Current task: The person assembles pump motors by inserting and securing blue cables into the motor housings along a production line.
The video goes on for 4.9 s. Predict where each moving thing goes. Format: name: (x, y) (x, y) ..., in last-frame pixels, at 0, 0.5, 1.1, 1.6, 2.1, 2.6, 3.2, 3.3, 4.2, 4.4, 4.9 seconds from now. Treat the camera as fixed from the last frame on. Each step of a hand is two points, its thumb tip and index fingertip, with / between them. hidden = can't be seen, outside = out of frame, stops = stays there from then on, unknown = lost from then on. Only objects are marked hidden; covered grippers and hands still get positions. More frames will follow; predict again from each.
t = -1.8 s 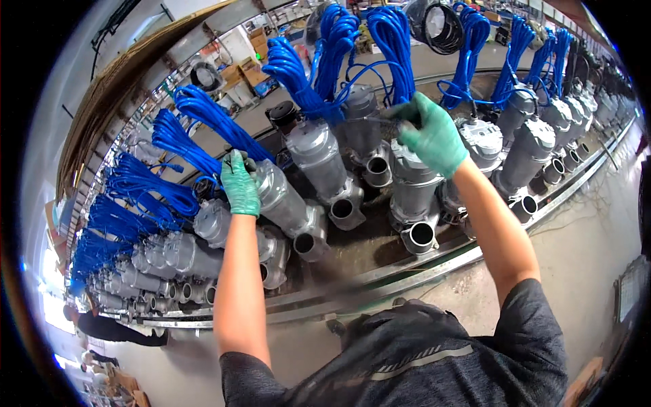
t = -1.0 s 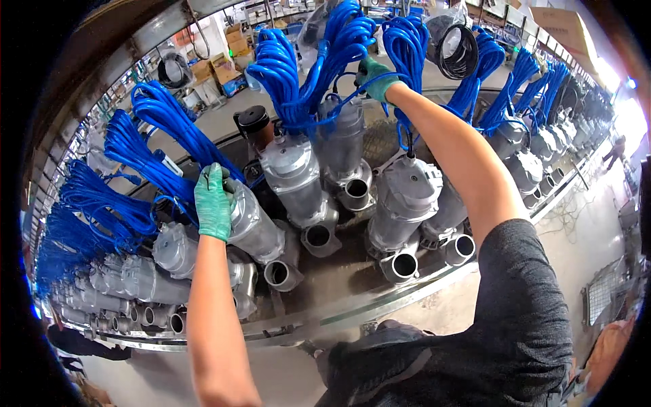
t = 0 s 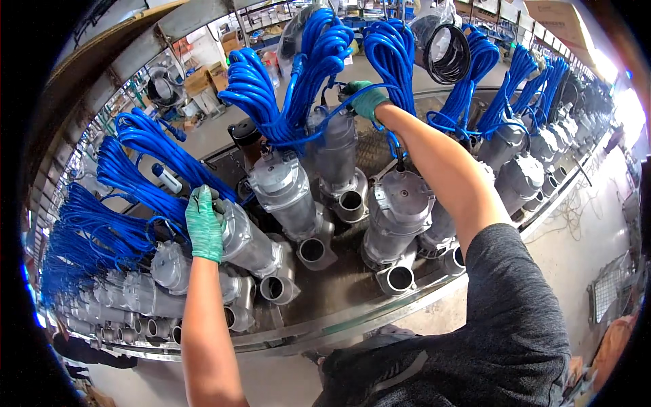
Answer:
right hand: (339, 97)/(342, 96) (351, 97)/(353, 98) (342, 103)/(354, 100) (343, 86)/(347, 80) (342, 86)/(344, 79) (344, 85)/(356, 84) (344, 88)/(354, 86) (336, 88)/(350, 84) (356, 85)/(353, 84) (357, 83)/(352, 85) (337, 85)/(344, 76)

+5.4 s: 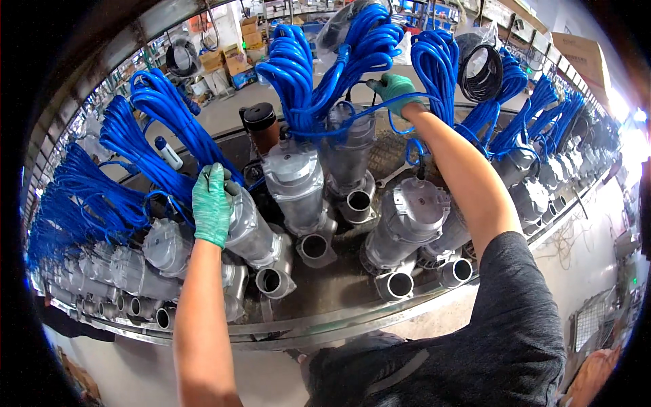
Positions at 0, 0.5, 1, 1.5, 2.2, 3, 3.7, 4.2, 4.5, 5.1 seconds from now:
bunch of black bent metal handles: (219, 181) (228, 173) (232, 164) (235, 161) (231, 167) (224, 181) stops
black bent metal handle: (356, 84) hidden hidden hidden hidden (368, 85) (375, 88) (371, 87) (363, 90) (366, 90)
left hand: (217, 166)/(226, 176) (228, 163)/(237, 172) (235, 153)/(242, 164) (235, 152)/(240, 164) (231, 159)/(238, 168) (223, 163)/(233, 175) stops
right hand: (367, 85)/(381, 84) (379, 80)/(383, 75) (401, 81)/(396, 72) (394, 80)/(391, 73) (396, 93)/(391, 82) (376, 77)/(375, 83) (384, 91)/(385, 92) (371, 88)/(379, 93) (360, 87)/(376, 90) (364, 84)/(375, 89)

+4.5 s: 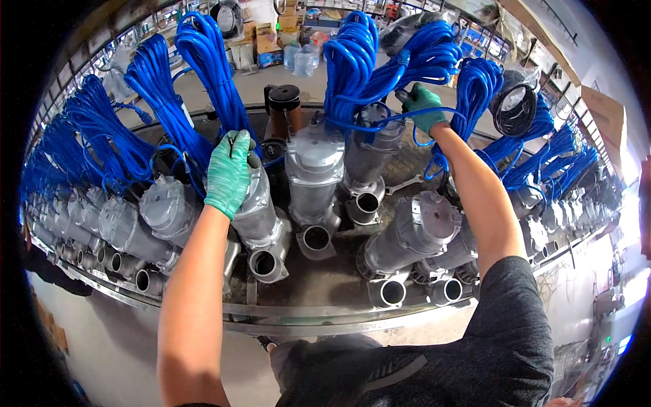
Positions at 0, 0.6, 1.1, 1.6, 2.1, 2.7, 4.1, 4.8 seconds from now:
bunch of black bent metal handles: (242, 151) (243, 151) (239, 151) (289, 216) (362, 315) (352, 304) hidden (440, 209)
black bent metal handle: hidden hidden hidden hidden (367, 316) (363, 306) hidden (462, 208)
left hand: (244, 132)/(252, 146) (247, 135)/(252, 148) (240, 131)/(245, 144) (280, 164)/(292, 181) (365, 303)/(373, 315) (359, 288)/(371, 297) (421, 207)/(417, 193) (457, 173)/(458, 179)
right hand: (396, 92)/(409, 99) (400, 91)/(408, 97) (399, 108)/(398, 96) (475, 240)/(478, 223) (358, 335)/(363, 325) (369, 314)/(373, 310) (484, 287)/(484, 269) (458, 214)/(459, 207)

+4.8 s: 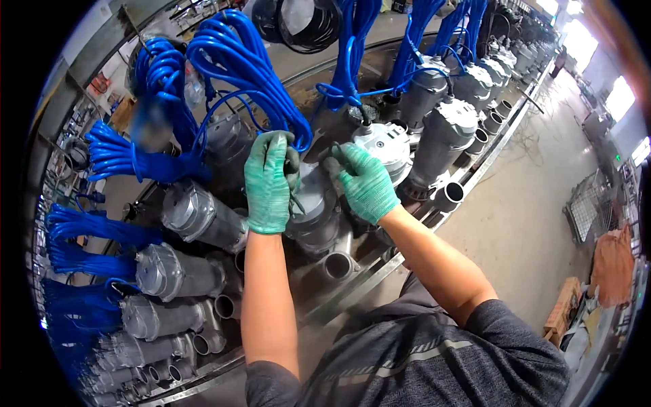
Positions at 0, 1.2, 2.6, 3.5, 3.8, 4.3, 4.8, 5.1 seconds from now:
black bent metal handle: (328, 158) (318, 152) (315, 157) (317, 153) (318, 145) (319, 150) (301, 157) (299, 155)
left hand: (281, 137)/(292, 139) (271, 137)/(283, 139) (270, 135)/(283, 139) (272, 135)/(283, 138) (272, 136)/(284, 138) (273, 135)/(283, 138) (262, 140)/(275, 140) (262, 137)/(274, 137)
right hand: (325, 167)/(325, 157) (315, 169)/(321, 158) (317, 168)/(316, 156) (313, 168)/(315, 155) (320, 155)/(327, 133) (317, 154)/(332, 151) (310, 155)/(304, 143) (303, 159)/(302, 143)

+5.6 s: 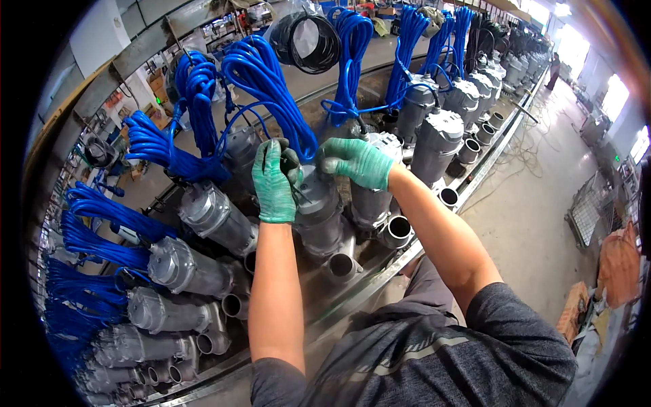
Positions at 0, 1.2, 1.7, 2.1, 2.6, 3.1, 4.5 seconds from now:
bunch of black bent metal handles: (293, 180) (311, 196) (297, 186) (288, 176) stops
black bent metal handle: hidden (326, 205) (409, 123) (381, 103) (373, 113) (379, 115) (380, 109)
left hand: (275, 142)/(286, 144) (304, 182)/(311, 181) (279, 163)/(289, 164) (271, 156)/(279, 156) (271, 160)/(279, 159) stops
right hand: (320, 166)/(316, 159) (332, 228)/(331, 217) (411, 130)/(403, 124) (387, 122)/(381, 118) (382, 131)/(379, 125) (376, 129)/(381, 128) (378, 131)/(374, 117)

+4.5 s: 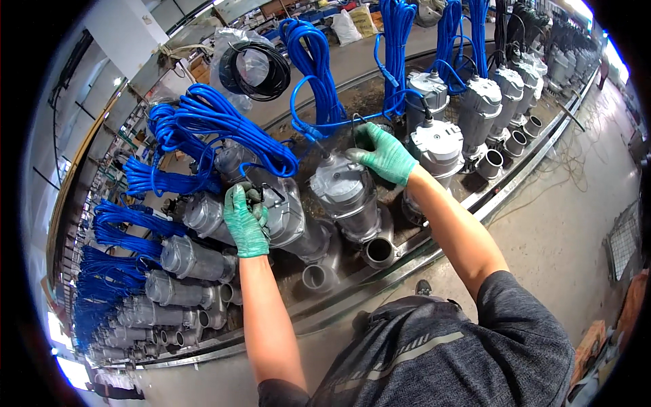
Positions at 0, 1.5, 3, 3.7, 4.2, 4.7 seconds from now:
black bent metal handle: (356, 125) (351, 127) (347, 126) (351, 134) (338, 129) (355, 125)
right hand: (348, 153)/(353, 133) (347, 128)/(362, 128) (345, 127)/(346, 111) (352, 144)/(348, 134) (337, 129)/(343, 117) (346, 131)/(367, 130)

